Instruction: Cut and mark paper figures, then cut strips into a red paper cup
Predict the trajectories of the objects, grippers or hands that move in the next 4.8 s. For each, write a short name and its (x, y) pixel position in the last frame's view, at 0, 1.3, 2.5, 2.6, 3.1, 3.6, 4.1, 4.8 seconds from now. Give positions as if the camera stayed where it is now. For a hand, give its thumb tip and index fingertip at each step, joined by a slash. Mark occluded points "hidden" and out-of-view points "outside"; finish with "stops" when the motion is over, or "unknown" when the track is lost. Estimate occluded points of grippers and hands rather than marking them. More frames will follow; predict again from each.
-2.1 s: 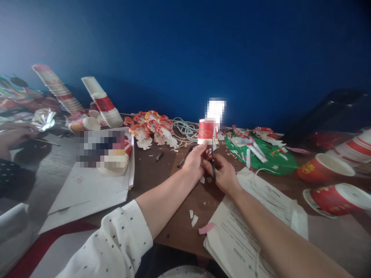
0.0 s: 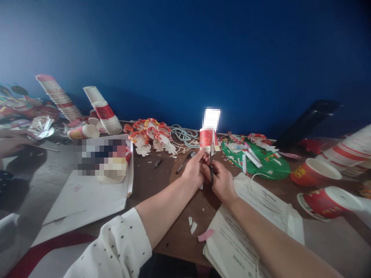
black-handled scissors: (211, 164) (219, 162) (223, 158) (223, 158) (225, 159) (224, 159) (224, 161) (213, 165)
left hand: (204, 146)/(205, 155) (209, 152)/(209, 158) (208, 150)/(208, 153) (207, 149)/(206, 152) (207, 150)/(206, 154) (207, 150)/(206, 154) (208, 151)/(207, 154) (201, 147)/(203, 151)
right hand: (204, 167)/(205, 169) (209, 161)/(210, 161) (215, 156)/(219, 168) (214, 156)/(218, 167) (215, 157)/(219, 167) (214, 157)/(215, 162) (215, 156)/(216, 164) (204, 167)/(205, 164)

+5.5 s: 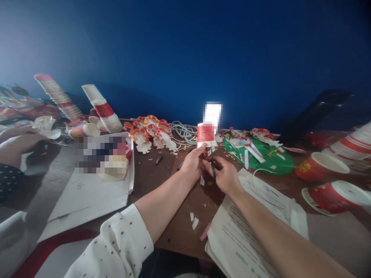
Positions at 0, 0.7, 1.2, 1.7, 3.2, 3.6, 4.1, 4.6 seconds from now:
red and white paper cup: (206, 135) (206, 135) (206, 135) (211, 140) (212, 139) (210, 140) (210, 140) (208, 138)
black-handled scissors: (212, 161) (213, 162) (213, 161) (216, 159) (223, 156) stops
left hand: (204, 144)/(207, 148) (205, 144)/(208, 148) (205, 144)/(208, 148) (211, 148)/(211, 154) (206, 145)/(207, 150) stops
right hand: (204, 163)/(206, 163) (205, 163)/(207, 166) (205, 163)/(205, 163) (207, 159)/(208, 158) (213, 154)/(213, 163) (212, 154)/(213, 162) (215, 152)/(219, 166) (211, 153)/(211, 162)

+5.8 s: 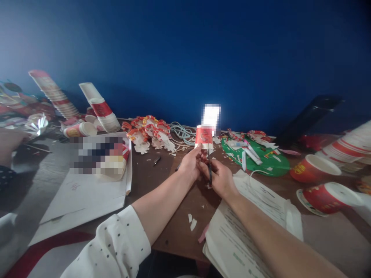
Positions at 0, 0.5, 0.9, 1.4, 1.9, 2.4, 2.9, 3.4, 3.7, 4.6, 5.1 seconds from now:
red and white paper cup: (204, 137) (204, 137) (204, 137) (203, 136) (208, 140) (207, 140) (211, 142) (210, 141) (210, 141) (207, 136) (206, 136)
black-handled scissors: (209, 164) (208, 166) (208, 166) (209, 165) (213, 162) (214, 160) (219, 159) (221, 158) (223, 157) (208, 165) (210, 164)
left hand: (201, 144)/(202, 150) (200, 144)/(202, 149) (200, 144)/(202, 151) (201, 145)/(203, 150) (205, 148)/(206, 154) (205, 147)/(207, 153) (207, 150)/(209, 153) (206, 149)/(208, 154) (204, 147)/(204, 152) (201, 144)/(200, 150) (202, 146)/(204, 151)
right hand: (202, 165)/(203, 169) (201, 166)/(202, 166) (201, 166)/(202, 165) (202, 165)/(202, 166) (204, 162)/(205, 164) (206, 161)/(207, 164) (209, 158)/(210, 162) (211, 155)/(212, 163) (213, 154)/(217, 168) (200, 167)/(202, 166) (203, 164)/(204, 167)

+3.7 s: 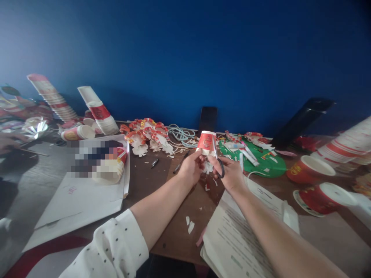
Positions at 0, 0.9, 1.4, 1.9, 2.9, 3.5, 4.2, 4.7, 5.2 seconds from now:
black-handled scissors: (220, 159) (205, 167) (207, 166) (207, 166) (212, 160) (213, 160) (215, 159) stops
right hand: (209, 156)/(214, 169) (197, 169)/(199, 167) (200, 166)/(202, 169) (200, 166)/(201, 168) (203, 161)/(204, 160) (203, 159)/(206, 165) (205, 157)/(210, 168) stops

